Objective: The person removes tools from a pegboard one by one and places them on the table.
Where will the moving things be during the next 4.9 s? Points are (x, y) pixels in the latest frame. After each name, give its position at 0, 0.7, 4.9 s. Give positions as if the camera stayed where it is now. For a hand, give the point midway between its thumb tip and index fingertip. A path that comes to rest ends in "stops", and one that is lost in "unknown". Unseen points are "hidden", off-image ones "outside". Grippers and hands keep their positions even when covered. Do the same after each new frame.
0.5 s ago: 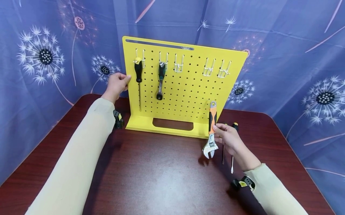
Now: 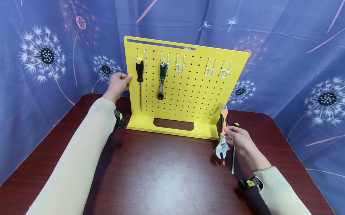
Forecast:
orange-handled adjustable wrench: (223, 133) (233, 135) hidden
right hand: (225, 128) (237, 131) unknown

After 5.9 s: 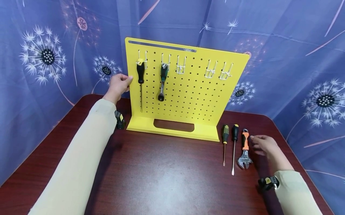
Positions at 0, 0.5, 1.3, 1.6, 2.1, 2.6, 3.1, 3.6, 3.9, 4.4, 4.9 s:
right hand: (255, 136) (231, 109) (179, 88) (175, 84) (170, 80) (167, 78) (164, 80) (164, 80) (163, 81) (163, 82) (163, 85)

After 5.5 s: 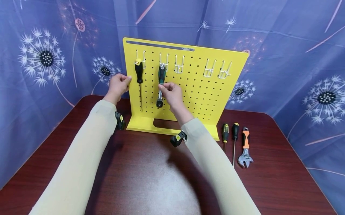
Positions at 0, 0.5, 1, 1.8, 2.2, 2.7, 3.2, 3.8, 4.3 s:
green-handled ratchet wrench: (161, 85) (161, 86) (160, 87) (160, 87) (160, 87) (160, 87) (160, 87) (173, 103) (198, 118)
right hand: (161, 86) (160, 88) (160, 89) (160, 89) (160, 89) (160, 88) (160, 89) (173, 104) (200, 118)

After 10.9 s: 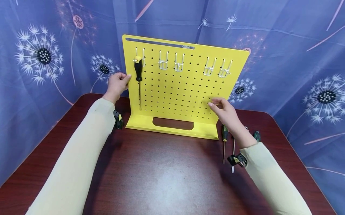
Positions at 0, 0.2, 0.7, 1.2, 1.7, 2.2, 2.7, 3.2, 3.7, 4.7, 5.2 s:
large black and yellow screwdriver: (139, 81) (139, 81) (139, 81) (139, 81) (139, 81) (139, 81) (139, 81) (139, 82) (139, 84) (139, 88) (139, 89)
right hand: (213, 101) (204, 97) (181, 90) (163, 89) (153, 84) (147, 81) (143, 78) (140, 78) (140, 80) (138, 83) (138, 84)

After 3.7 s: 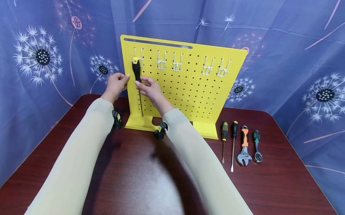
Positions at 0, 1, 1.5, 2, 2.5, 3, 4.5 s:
large black and yellow screwdriver: (138, 84) (138, 88) (137, 89) (137, 88) (138, 89) (144, 95) (208, 120)
right hand: (139, 80) (137, 84) (136, 84) (136, 83) (137, 85) (143, 91) (209, 113)

